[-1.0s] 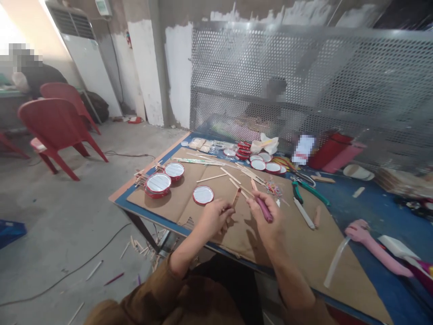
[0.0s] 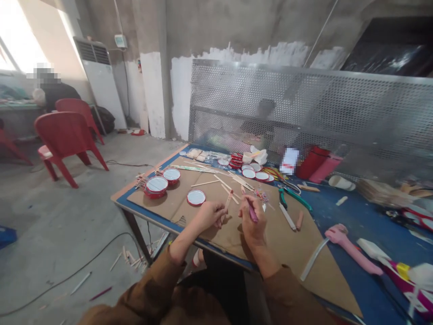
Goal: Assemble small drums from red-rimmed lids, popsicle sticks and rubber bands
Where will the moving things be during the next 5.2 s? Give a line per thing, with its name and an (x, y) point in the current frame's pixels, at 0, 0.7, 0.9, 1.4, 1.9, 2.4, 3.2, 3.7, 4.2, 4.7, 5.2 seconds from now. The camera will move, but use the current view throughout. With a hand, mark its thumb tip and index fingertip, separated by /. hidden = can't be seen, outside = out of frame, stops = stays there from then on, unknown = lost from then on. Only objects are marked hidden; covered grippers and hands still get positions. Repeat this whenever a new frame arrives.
pink pen-shaped craft tool: (251, 210) (241, 221) stops
right hand: (244, 199)/(241, 199) (236, 215)/(229, 216) stops

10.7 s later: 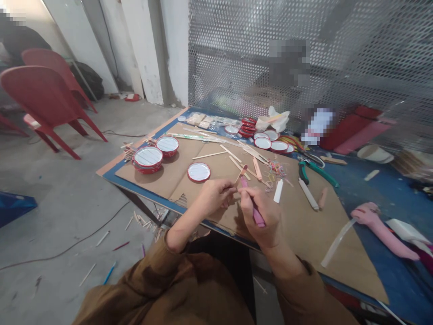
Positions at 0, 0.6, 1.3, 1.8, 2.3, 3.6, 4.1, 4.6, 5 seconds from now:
pink pen-shaped craft tool: (252, 204) (256, 204) (267, 204) (301, 230) (342, 214) (278, 191) (277, 188) stops
popsicle stick piece with red markings: (239, 178) (239, 178) (226, 172) (233, 176) (246, 172) (255, 176) stops
left hand: (235, 189)/(233, 197) (235, 190)/(232, 198) (223, 182)/(223, 190) (231, 181)/(228, 192) (240, 180)/(238, 186) (248, 184)/(245, 193) stops
right hand: (245, 195)/(239, 194) (247, 194)/(240, 193) (258, 196)/(252, 191) (282, 212)/(271, 206) (326, 202)/(314, 195) (271, 188)/(268, 180) (270, 183)/(267, 178) stops

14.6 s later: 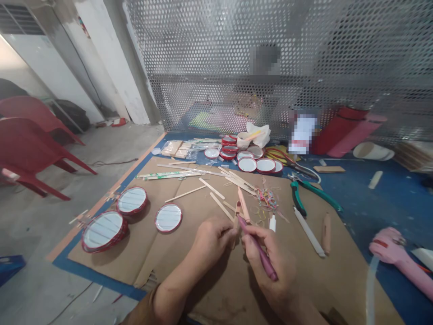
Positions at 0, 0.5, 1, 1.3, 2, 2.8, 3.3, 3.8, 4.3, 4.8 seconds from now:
popsicle stick piece with red markings: (236, 219) (237, 220) (236, 219) (237, 220) (236, 219) (236, 221) (236, 220) (236, 220) (229, 210) (230, 210)
left hand: (233, 231)/(230, 246) (234, 230)/(231, 246) (234, 231)/(230, 246) (233, 232)/(232, 247) (233, 232)/(232, 246) (234, 232)/(232, 246) (234, 232)/(232, 245) (233, 232)/(231, 247) (231, 221)/(230, 229) (232, 216)/(229, 227)
right hand: (250, 240)/(244, 231) (251, 240)/(245, 231) (253, 242)/(247, 233) (254, 241)/(248, 231) (253, 238)/(248, 230) (248, 242)/(243, 232) (247, 241)/(242, 232) (252, 242)/(246, 233) (249, 236)/(245, 229) (269, 241)/(254, 222)

